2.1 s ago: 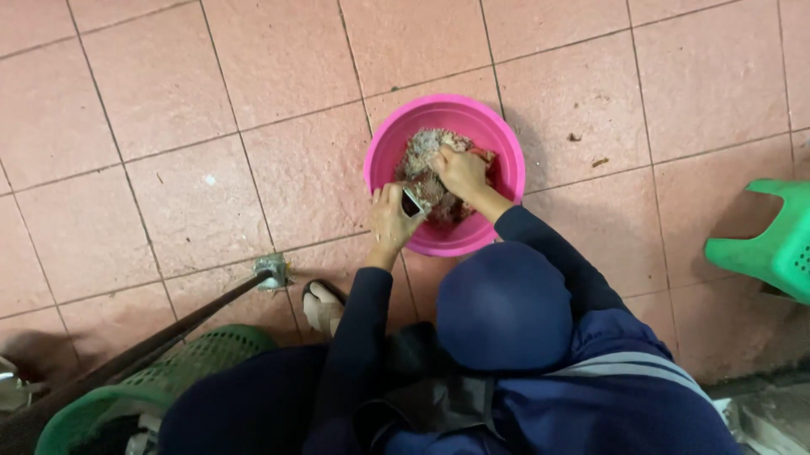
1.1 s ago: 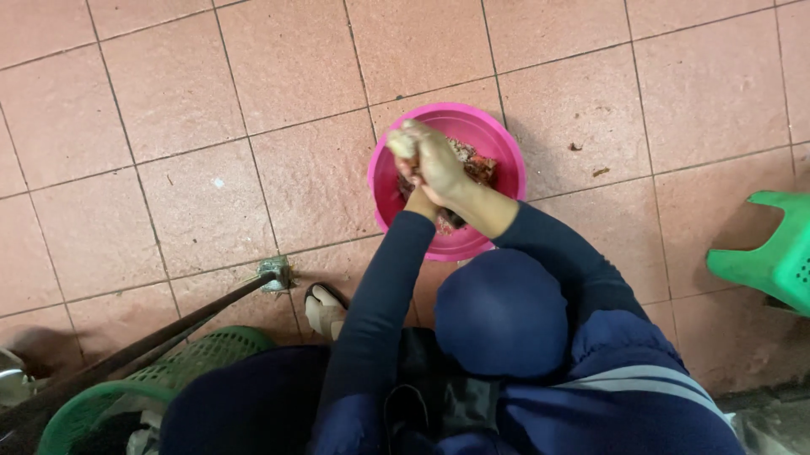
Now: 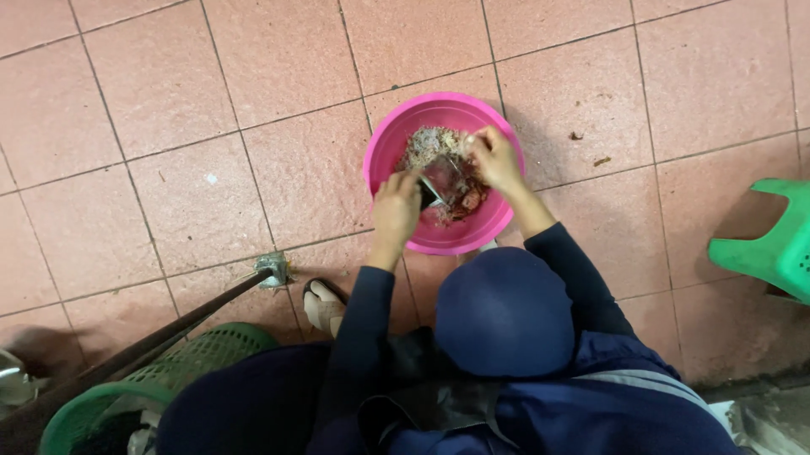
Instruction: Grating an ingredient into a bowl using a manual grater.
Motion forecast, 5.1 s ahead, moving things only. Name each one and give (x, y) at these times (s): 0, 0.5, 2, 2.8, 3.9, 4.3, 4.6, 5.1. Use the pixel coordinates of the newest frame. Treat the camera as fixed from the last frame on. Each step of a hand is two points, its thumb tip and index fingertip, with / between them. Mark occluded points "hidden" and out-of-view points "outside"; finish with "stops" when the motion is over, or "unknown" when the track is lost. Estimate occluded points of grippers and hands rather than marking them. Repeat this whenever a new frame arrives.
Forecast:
metal box grater: (438, 182) (419, 191) (419, 194) (418, 195) (423, 198) (418, 196) (425, 194) (428, 188)
pale root piece: (472, 145) (430, 180) (438, 178) (428, 191) (434, 188) (435, 179) (443, 171) (456, 163)
left hand: (416, 187)/(419, 170) (420, 220)/(401, 189) (418, 219)/(400, 188) (418, 222)/(403, 190) (423, 222)/(407, 193) stops
right hand: (467, 137)/(468, 136) (424, 179)/(424, 180) (439, 177)/(432, 175) (434, 190)/(421, 194) (435, 187)/(424, 180) (431, 176)/(421, 174) (447, 174)/(434, 166) (458, 166)/(455, 157)

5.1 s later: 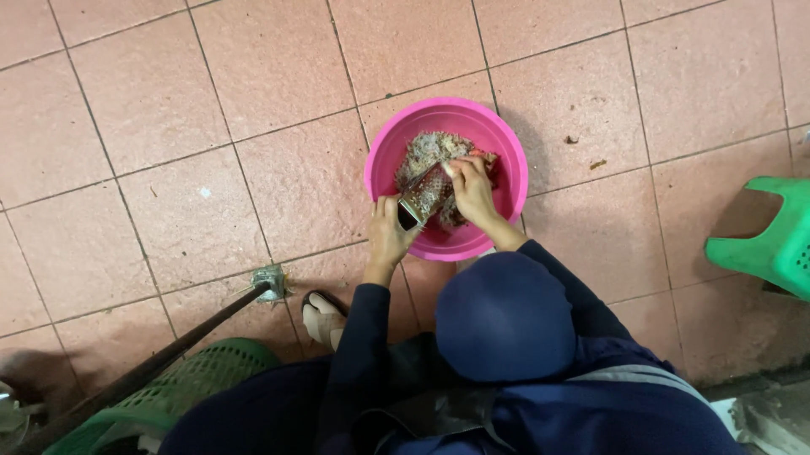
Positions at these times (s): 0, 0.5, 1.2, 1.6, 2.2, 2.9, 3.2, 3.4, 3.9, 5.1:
metal box grater: (424, 196) (419, 202) (426, 199) (423, 197) (418, 200) (417, 199) (417, 202) (422, 200) (420, 201) (446, 207)
pale root piece: (451, 169) (438, 182) (450, 172) (442, 169) (442, 179) (434, 182) (431, 187) (446, 170) (436, 181) (412, 97)
left hand: (421, 227)/(402, 197) (421, 225)/(403, 198) (421, 230)/(406, 200) (420, 228)/(403, 197) (418, 227)/(401, 198) (420, 222)/(403, 196) (420, 225)/(403, 197) (420, 226)/(403, 204) (422, 226)/(406, 196) (444, 190)/(427, 163)
right hand: (453, 172)/(450, 163) (433, 180)/(440, 182) (447, 173)/(454, 173) (446, 177)/(436, 163) (443, 180)/(434, 177) (437, 184)/(428, 181) (434, 187)/(424, 185) (449, 172)/(441, 167) (434, 180)/(426, 178) (417, 98)/(409, 83)

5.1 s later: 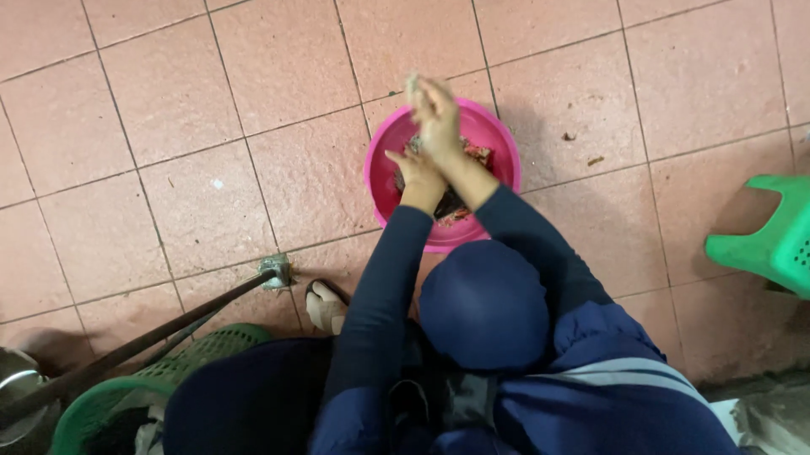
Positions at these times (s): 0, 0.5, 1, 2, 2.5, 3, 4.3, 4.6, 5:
metal box grater: (447, 200) (425, 176) (396, 161) (430, 183) (430, 185) (424, 193) (421, 182) (421, 186) (420, 189)
pale root piece: (413, 90) (477, 139) (455, 184) (454, 155) (453, 166) (440, 177) (443, 156) (441, 157) (432, 169)
left hand: (445, 183)/(430, 157) (421, 202)/(398, 177) (397, 194)/(367, 160) (427, 213)/(408, 184) (436, 212)/(410, 190) (434, 215)/(408, 192) (418, 214)/(400, 187) (420, 215)/(402, 187) (420, 213)/(400, 177)
right hand: (418, 91)/(411, 76) (473, 151)/(483, 124) (449, 201)/(452, 188) (452, 158)/(457, 158) (458, 172)/(455, 160) (446, 175)/(432, 166) (454, 158)/(438, 151) (448, 158)/(436, 150) (442, 164)/(427, 161)

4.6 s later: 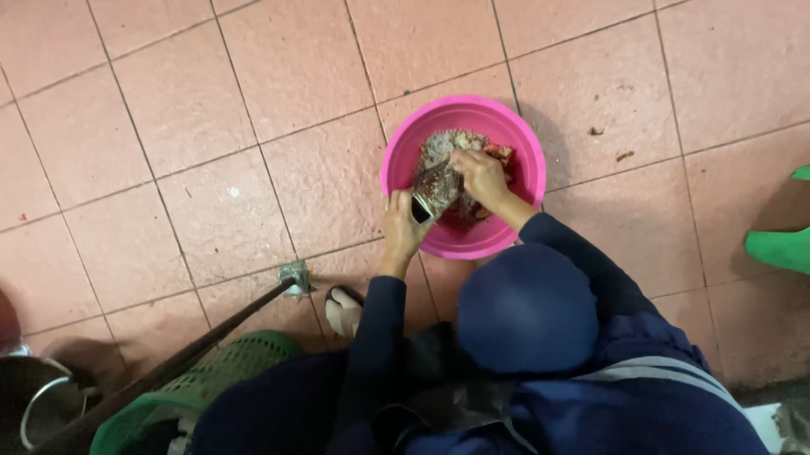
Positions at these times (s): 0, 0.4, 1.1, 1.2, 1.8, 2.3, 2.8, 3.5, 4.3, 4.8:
pale root piece: (456, 162) (447, 175) (470, 176) (469, 174) (479, 164) (477, 154) (481, 161) (470, 149) (457, 161) (456, 167)
right hand: (463, 162)/(450, 155) (457, 169)/(441, 167) (468, 176)/(466, 162) (471, 162)/(471, 151) (471, 172)/(482, 149) (478, 171)/(465, 142) (485, 184)/(469, 164) (476, 165)/(459, 152) (464, 164)/(453, 152) (454, 164)/(448, 163)

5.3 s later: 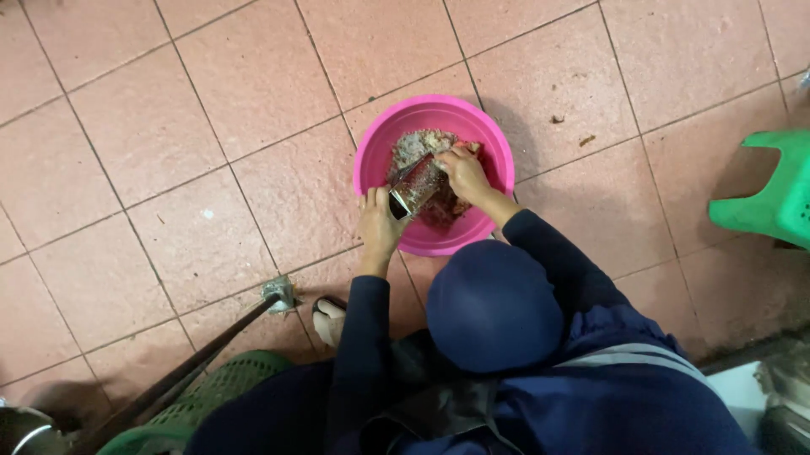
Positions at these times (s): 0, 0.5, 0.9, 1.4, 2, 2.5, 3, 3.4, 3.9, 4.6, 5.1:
pale root piece: (440, 162) (413, 193) (417, 179) (426, 172) (435, 170) (428, 165) (419, 182) (415, 192) (436, 165) (426, 172) (418, 179)
right hand: (442, 165)/(434, 157) (407, 189)/(400, 184) (420, 175)/(414, 178) (424, 172)/(420, 171) (432, 169)/(432, 169) (431, 172)/(424, 159) (425, 185)/(418, 179) (415, 194)/(413, 196) (439, 169)/(435, 167) (426, 173)/(420, 174) (423, 180)/(416, 183)

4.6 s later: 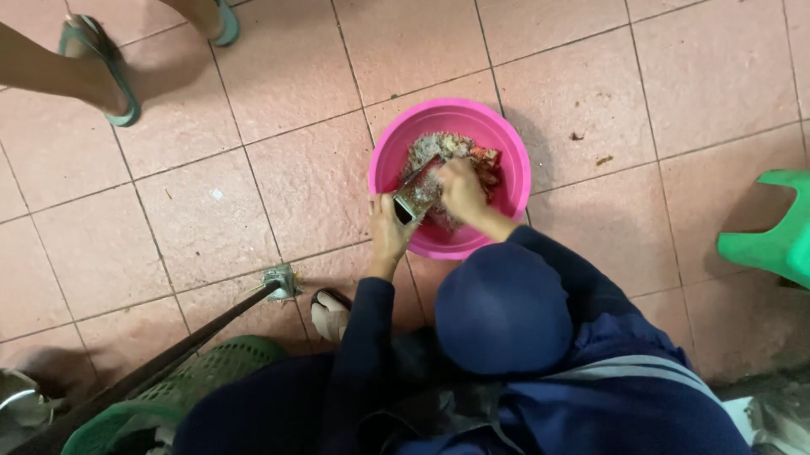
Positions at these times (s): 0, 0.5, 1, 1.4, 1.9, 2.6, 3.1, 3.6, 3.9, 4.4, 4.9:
pale root piece: (439, 176) (432, 182) (427, 187) (425, 194) (437, 173) (438, 173) (426, 191) (441, 179) (443, 168) (449, 162) (428, 196)
right hand: (440, 177)/(434, 177) (436, 184)/(429, 185) (429, 184)/(429, 191) (432, 192)/(426, 198) (439, 178)/(433, 170) (433, 171)/(435, 172) (421, 185)/(419, 191) (435, 177)/(437, 175) (440, 171)/(440, 164) (446, 164)/(447, 158) (427, 192)/(429, 192)

